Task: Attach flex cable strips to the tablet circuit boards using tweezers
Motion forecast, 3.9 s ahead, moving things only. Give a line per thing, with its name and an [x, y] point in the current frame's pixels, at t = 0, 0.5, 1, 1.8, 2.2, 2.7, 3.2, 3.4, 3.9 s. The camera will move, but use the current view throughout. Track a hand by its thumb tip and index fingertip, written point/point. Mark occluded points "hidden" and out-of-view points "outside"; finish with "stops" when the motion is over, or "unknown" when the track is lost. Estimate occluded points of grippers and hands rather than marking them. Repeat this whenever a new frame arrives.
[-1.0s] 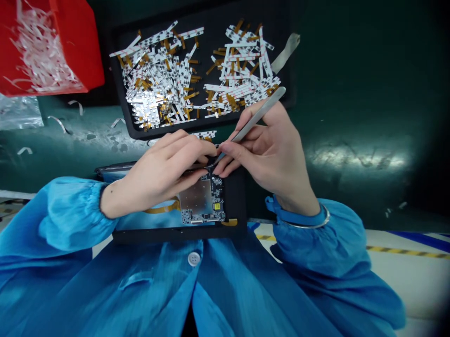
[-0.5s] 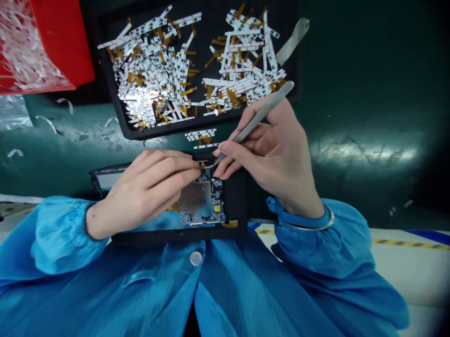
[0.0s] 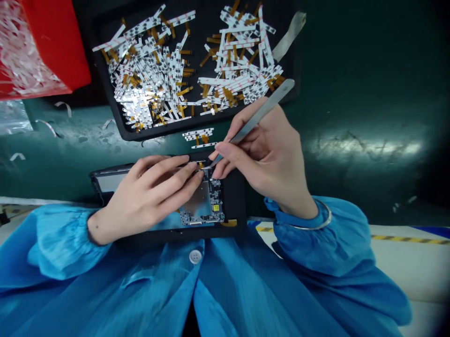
metal tweezers: [252, 123] [291, 237] [246, 252] [226, 251] [222, 241] [236, 241] [232, 238] [232, 238] [233, 226]
orange flex cable tail: [230, 223] [230, 223] [224, 227] [218, 227] [214, 226] [213, 226] [213, 222] [213, 220] [217, 222]
left hand: [182, 190]/[201, 176] [199, 206]/[205, 191] [198, 205]/[194, 198] [188, 205]/[188, 202] [189, 208]/[193, 205] [191, 207]/[195, 206] [191, 208]/[197, 204] [191, 209]/[197, 205] [194, 225]/[210, 222]
right hand: [212, 148]/[233, 137] [262, 222]/[257, 233] [224, 230]/[223, 232] [219, 230]/[210, 231] [217, 230]/[208, 229] [217, 225]/[217, 232] [215, 222]/[218, 228] [214, 222]/[217, 226] [210, 223]/[228, 224]

